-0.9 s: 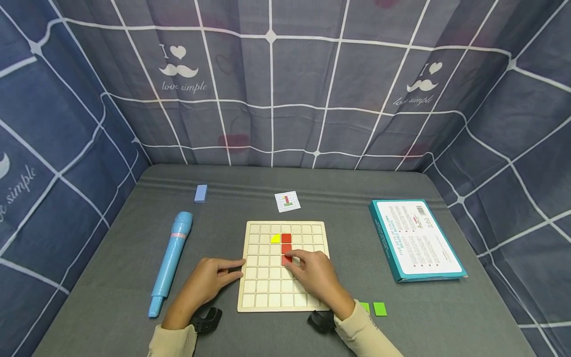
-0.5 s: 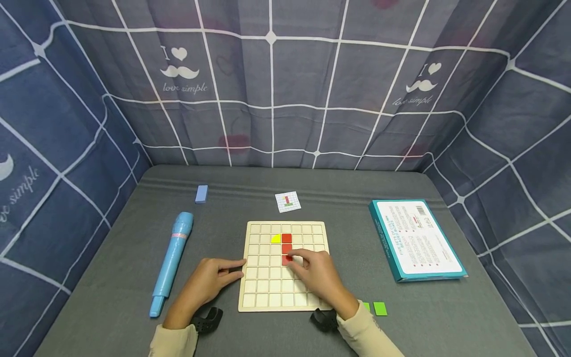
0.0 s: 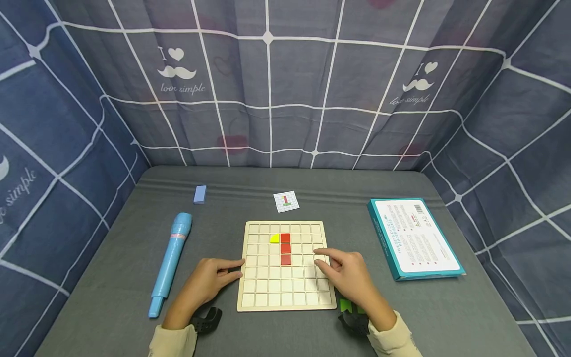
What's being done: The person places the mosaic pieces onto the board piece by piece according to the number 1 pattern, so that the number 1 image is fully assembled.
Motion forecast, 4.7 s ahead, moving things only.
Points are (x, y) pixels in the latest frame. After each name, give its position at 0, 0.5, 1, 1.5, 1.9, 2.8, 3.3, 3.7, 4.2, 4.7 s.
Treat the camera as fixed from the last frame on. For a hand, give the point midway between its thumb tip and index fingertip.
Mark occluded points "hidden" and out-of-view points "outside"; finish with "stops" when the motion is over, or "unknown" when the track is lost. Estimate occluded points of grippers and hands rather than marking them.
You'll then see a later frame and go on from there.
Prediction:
green square mosaic tile: (345, 305) (345, 305) (345, 305) (345, 305) (345, 305) (347, 304) (343, 299) (331, 293) (316, 283) (299, 281)
right hand: (313, 261) (343, 286) (343, 303) (344, 308) (343, 311) (345, 311) (341, 305) (328, 300) (313, 289) (296, 286)

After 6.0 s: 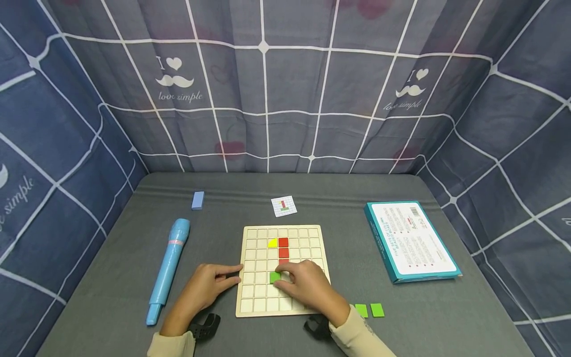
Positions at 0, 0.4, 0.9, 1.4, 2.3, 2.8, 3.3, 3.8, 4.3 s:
right hand: (271, 282) (269, 281) (270, 281) (280, 285) (326, 297) (349, 310) (357, 317) (360, 317) (355, 315)

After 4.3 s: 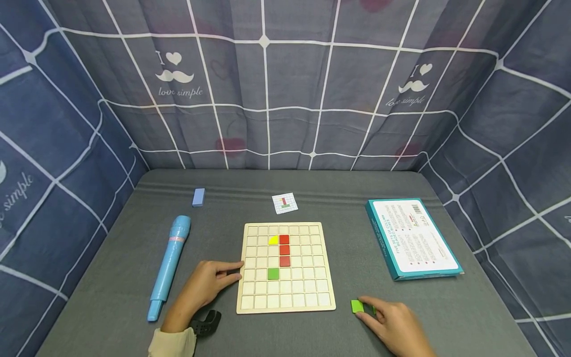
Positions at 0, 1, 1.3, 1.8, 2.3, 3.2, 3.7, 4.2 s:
green square mosaic tile: (357, 306) (333, 295) (328, 286) (314, 279) (300, 273) (285, 272) stops
right hand: (355, 313) (331, 302) (326, 293) (311, 284) (298, 278) (283, 277) (283, 277) (293, 277)

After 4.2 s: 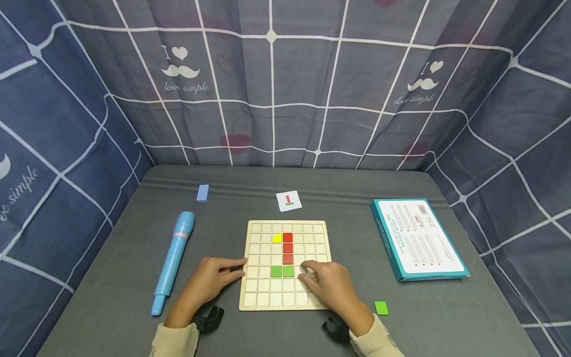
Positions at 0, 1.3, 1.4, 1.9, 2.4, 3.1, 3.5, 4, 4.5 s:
green square mosaic tile: (381, 307) (381, 307) (381, 307) (381, 307) (382, 310) (370, 301) (355, 295) (339, 289) (320, 281)
right hand: (297, 275) (364, 307) (366, 308) (373, 313) (377, 315) (367, 309) (351, 302) (334, 295) (316, 286)

